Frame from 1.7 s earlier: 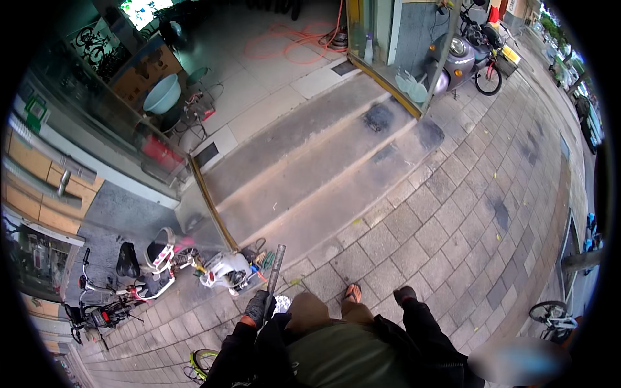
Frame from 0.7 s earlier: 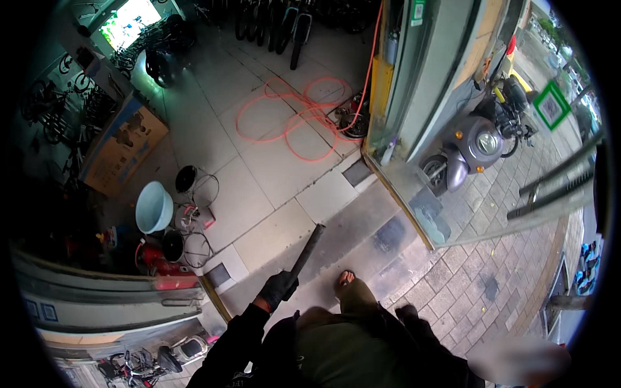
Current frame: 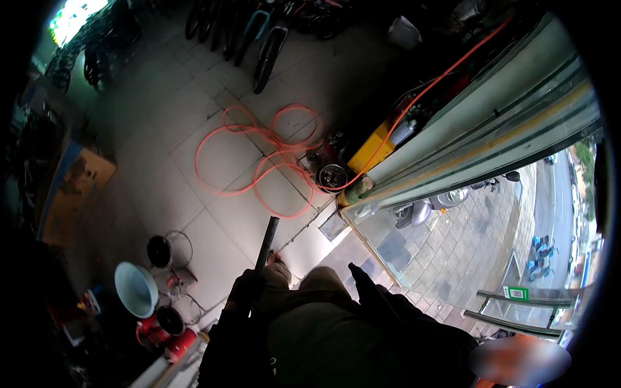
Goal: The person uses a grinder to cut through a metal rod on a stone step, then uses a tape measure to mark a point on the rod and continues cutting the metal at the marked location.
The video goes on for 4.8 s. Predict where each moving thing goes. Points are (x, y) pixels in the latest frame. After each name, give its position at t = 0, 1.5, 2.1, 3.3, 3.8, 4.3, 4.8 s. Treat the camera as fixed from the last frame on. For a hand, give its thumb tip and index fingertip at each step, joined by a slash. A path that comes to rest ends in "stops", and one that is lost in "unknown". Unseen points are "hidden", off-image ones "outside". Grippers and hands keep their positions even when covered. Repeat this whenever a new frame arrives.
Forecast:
metal rod: (260, 264) (314, 68) (308, 67) (326, 123) (325, 247) (363, 318) (378, 343)
teal cordless angle grinder: hidden hidden hidden (256, 204) (199, 301) (237, 371) outside
left hand: (260, 280)/(260, 285) (308, 64)/(305, 66) (304, 59)/(300, 63) (327, 113)/(317, 109) (323, 235)/(320, 232) (367, 318)/(357, 314) (382, 342)/(371, 344)
right hand: (359, 287)/(362, 290) (408, 69)/(415, 72) (410, 71)/(415, 74) (255, 206)/(260, 202) (195, 323)/(209, 315) (234, 382)/(239, 372) outside

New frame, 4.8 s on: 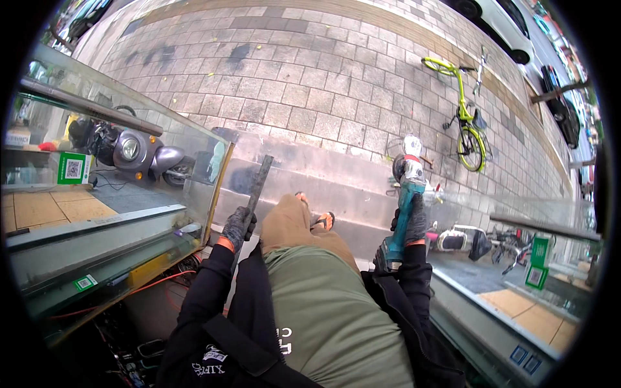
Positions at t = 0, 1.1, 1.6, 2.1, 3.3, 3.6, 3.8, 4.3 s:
metal rod: (249, 210) (259, 122) (260, 122) (281, 126) (279, 148) stops
teal cordless angle grinder: (405, 206) (323, 52) (266, 54) (251, 80) (257, 121) stops
left hand: (245, 207)/(253, 219) (256, 125)/(267, 128) (258, 120)/(266, 121) (275, 124)/(282, 126) (265, 141)/(267, 148) stops
right hand: (417, 195)/(403, 206) (318, 56)/(320, 54) (268, 57)/(268, 57) (256, 81)/(254, 82) (262, 121)/(259, 123) (262, 123)/(258, 125) stops

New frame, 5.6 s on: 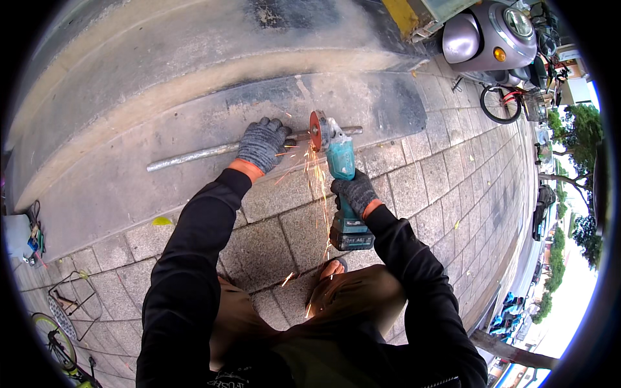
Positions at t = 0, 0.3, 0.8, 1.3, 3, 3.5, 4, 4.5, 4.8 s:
metal rod: (254, 144) (254, 142) (254, 143) (259, 142) (261, 144) (256, 135) (252, 147) (241, 149) (241, 149)
teal cordless angle grinder: (343, 179) (342, 179) (357, 178) (342, 183) (401, 124) (423, 99) (400, 103) stops
left hand: (291, 144)/(285, 133) (291, 143)/(285, 132) (290, 143)/(284, 130) (286, 145)/(281, 133) (274, 150)/(271, 140) (287, 146)/(282, 135) (270, 155)/(269, 136) (99, 209)/(87, 206) (53, 262)/(51, 270)
right hand: (331, 184)/(335, 178) (331, 184)/(335, 177) (344, 183)/(349, 174) (331, 184)/(335, 177) (398, 109)/(398, 112) (411, 85)/(412, 79) (379, 113)/(380, 101) (258, 152)/(250, 120) (159, 213)/(138, 182)

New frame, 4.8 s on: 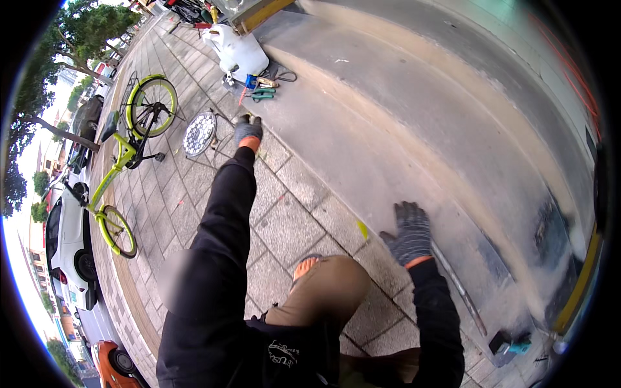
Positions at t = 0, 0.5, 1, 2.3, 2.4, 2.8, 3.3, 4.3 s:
metal rod: (448, 272) (448, 272) (448, 272) (448, 272) (456, 274) (444, 255) (441, 250) (441, 248)
blue tape measure: (251, 81) (256, 84) (253, 84) (458, 338) (467, 344) (465, 366) (467, 345) (465, 342)
left hand: (257, 116)/(246, 114) (262, 89)/(252, 86) (259, 91)/(260, 90) (455, 259)/(458, 250) (454, 267)/(462, 255) (432, 243)/(439, 237) (443, 255)/(455, 255) (442, 258)/(451, 263)
right hand: (382, 236)/(398, 205) (363, 221)/(372, 197) (355, 219)/(366, 192) (455, 334)/(456, 331) (465, 343)/(465, 341) (465, 362)/(466, 361) (467, 345)/(468, 345) (465, 342)/(467, 343)

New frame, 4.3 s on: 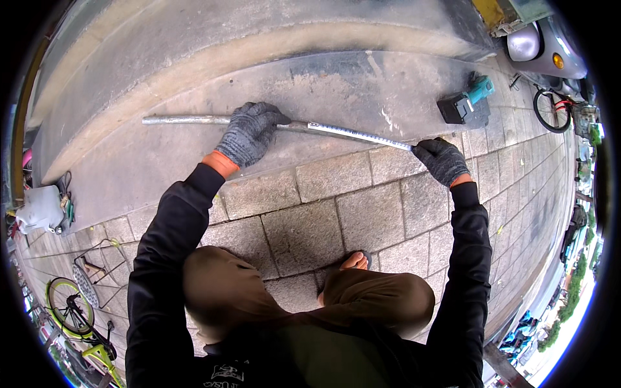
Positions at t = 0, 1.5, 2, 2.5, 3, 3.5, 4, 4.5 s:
teal cordless angle grinder: (467, 98) (467, 98) (467, 98) (467, 98) (467, 98) (469, 95) (502, 142) (507, 245)
blue tape measure: (419, 149) (414, 140) (393, 54) (393, 19) (392, 79) stops
left hand: (272, 129)/(285, 121) (268, 128)/(281, 123) (262, 129)/(262, 115) (255, 132)/(258, 120) (255, 131)/(259, 119) (249, 134)/(253, 120) (250, 135)/(254, 120) (256, 130)/(258, 117)
right hand: (417, 151)/(421, 149) (412, 141)/(414, 136) (374, 45)/(394, 42) (382, 16)/outside (478, 91)/(478, 106) (467, 81)/(469, 77) (514, 146)/(492, 129) (514, 239)/(494, 219)

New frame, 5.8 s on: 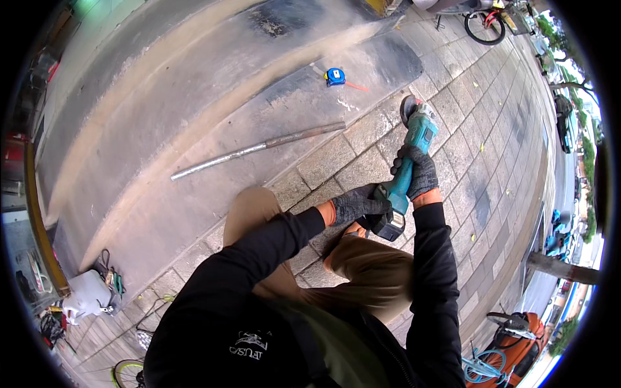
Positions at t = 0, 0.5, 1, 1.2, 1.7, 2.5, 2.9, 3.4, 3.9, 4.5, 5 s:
metal rod: (258, 146) (258, 146) (266, 143) (268, 142) (266, 144) (269, 143) (268, 144) (270, 142) (270, 142) (269, 146) (268, 147)
teal cordless angle grinder: (406, 167) (391, 157) (377, 167) (358, 164) (341, 153) (340, 152) (339, 152) (342, 154) (353, 150) (341, 157) (338, 158)
left hand: (382, 206)/(387, 189) (334, 168)/(326, 151) (276, 143)/(274, 138) (278, 142)/(275, 136) (282, 144)/(282, 133) stops
right hand: (410, 150)/(406, 149) (385, 155)/(390, 154) (370, 163)/(374, 161) (352, 164)/(357, 158) (342, 161)/(345, 152) (339, 162)/(343, 153) (339, 162)/(342, 154) (340, 163)/(343, 154) (346, 160)/(349, 149) (339, 158)/(341, 149) (337, 156)/(339, 148)

